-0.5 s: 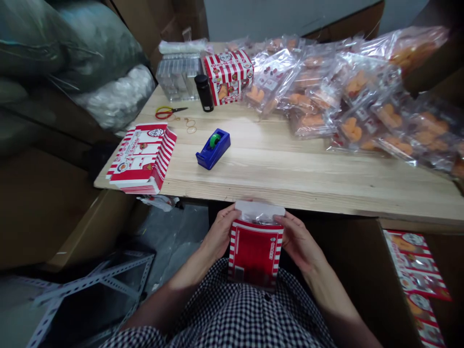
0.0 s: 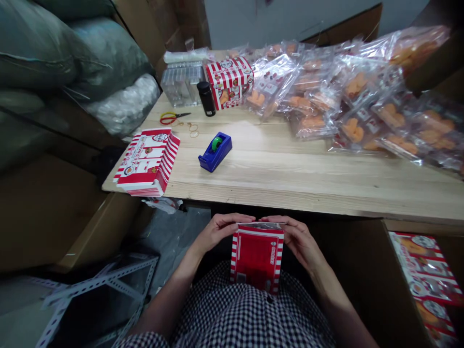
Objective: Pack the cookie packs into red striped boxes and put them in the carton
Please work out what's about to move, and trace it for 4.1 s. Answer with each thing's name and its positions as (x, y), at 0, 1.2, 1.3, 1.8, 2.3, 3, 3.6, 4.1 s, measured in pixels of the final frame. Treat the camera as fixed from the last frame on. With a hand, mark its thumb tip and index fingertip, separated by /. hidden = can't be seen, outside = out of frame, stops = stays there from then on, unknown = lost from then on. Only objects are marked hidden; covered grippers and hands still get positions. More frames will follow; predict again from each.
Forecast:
left hand: (241, 226)/(252, 222) (254, 221)/(254, 222) (254, 221)/(255, 223) (244, 226)/(254, 220) (245, 227)/(253, 223) (253, 219)/(260, 218) (248, 225)/(256, 222) (245, 240)/(257, 228)
right hand: (281, 226)/(271, 221) (263, 222)/(269, 225) (264, 222)/(269, 225) (276, 228)/(264, 221) (274, 229)/(263, 227) (265, 221)/(258, 218) (265, 225)/(254, 220) (274, 248)/(261, 227)

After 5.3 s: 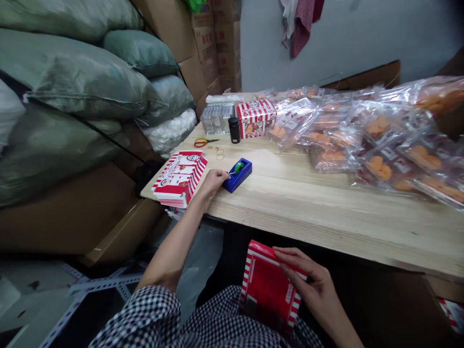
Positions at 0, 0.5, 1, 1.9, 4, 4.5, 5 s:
red striped box: (271, 287) (271, 268) (271, 247) (270, 260) outside hidden hidden
red striped box: (178, 174) (178, 174) (178, 174) (178, 174) (178, 174) (179, 176) (158, 147)
left hand: (233, 175)/(230, 179) (226, 186)/(224, 189) (272, 244)/(272, 257) (262, 247)/(244, 239) unknown
right hand: (285, 266)/(275, 255) (289, 255)/(283, 244) (282, 267)/(271, 255) (280, 264)/(274, 261) unknown

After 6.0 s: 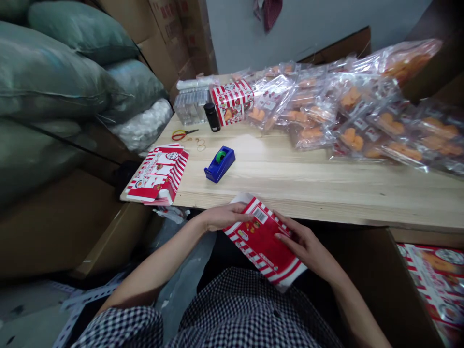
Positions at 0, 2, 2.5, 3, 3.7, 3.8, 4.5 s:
red striped box: (264, 242) (264, 225) (266, 239) (259, 251) (262, 255) (262, 252) (265, 255)
left hand: (259, 218)/(264, 222) (262, 241)/(258, 222) (254, 242)/(255, 227) (241, 222)/(245, 222) (246, 219)/(245, 224) (247, 215)/(244, 210) (254, 222)/(259, 215)
right hand: (277, 236)/(272, 213) (276, 230)/(292, 209) (278, 234)/(277, 223) (270, 245)/(265, 231) (279, 222)/(285, 228) (280, 219)/(285, 224) (283, 221)/(279, 217)

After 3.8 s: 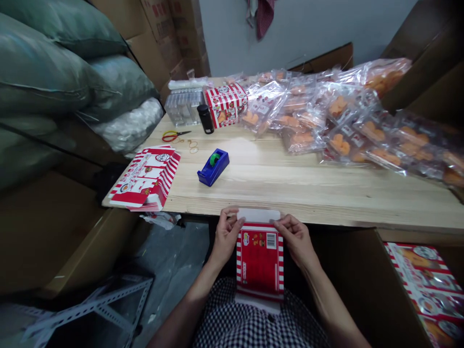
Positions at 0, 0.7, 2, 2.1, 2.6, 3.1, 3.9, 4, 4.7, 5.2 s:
red striped box: (260, 259) (262, 263) (263, 265) (263, 265) (264, 262) (264, 269) (262, 266) (262, 265) (253, 230) (257, 237)
left hand: (243, 220)/(239, 216) (250, 228)/(255, 221) (255, 232)/(263, 222) (255, 230)/(263, 220) (257, 227)/(268, 223) (240, 216)/(247, 205) (201, 174)/(202, 180) (201, 179)/(201, 184) (251, 220)/(224, 193) (256, 225)/(238, 206)
right hand: (276, 224)/(281, 229) (279, 225)/(275, 222) (273, 234)/(264, 225) (273, 233)/(264, 224) (275, 227)/(266, 224) (277, 239)/(268, 233) (276, 239)/(266, 231) (277, 237)/(268, 229) (270, 240)/(258, 229) (275, 239)/(265, 233)

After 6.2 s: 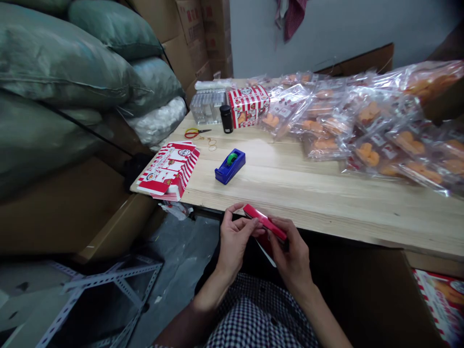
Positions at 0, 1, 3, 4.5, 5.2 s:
red striped box: (265, 232) (277, 244) (238, 204) (259, 202) (265, 200)
clear cookie pack: hidden hidden hidden (208, 216) (225, 205)
left hand: (258, 219)/(245, 207) (265, 227)/(266, 209) unknown
right hand: (273, 233)/(268, 221) (306, 212)/(300, 206) (360, 166)/(367, 153) (254, 223)/(245, 190) (257, 220)/(251, 187)

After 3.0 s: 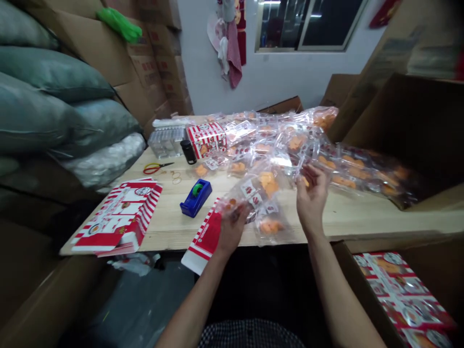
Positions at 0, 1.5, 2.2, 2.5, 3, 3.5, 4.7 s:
red striped box: (207, 238) (228, 230) (234, 227) (223, 235) (220, 249) (234, 293) (234, 295)
clear cookie pack: hidden (175, 261) (196, 242) (197, 241) (225, 222) (242, 264) (239, 275)
right hand: (295, 182)/(297, 172) (229, 254)/(215, 220) (232, 250)/(220, 216) (222, 256)/(210, 218) (219, 260)/(255, 208) (266, 264)/(259, 248) (255, 260)/(248, 254)

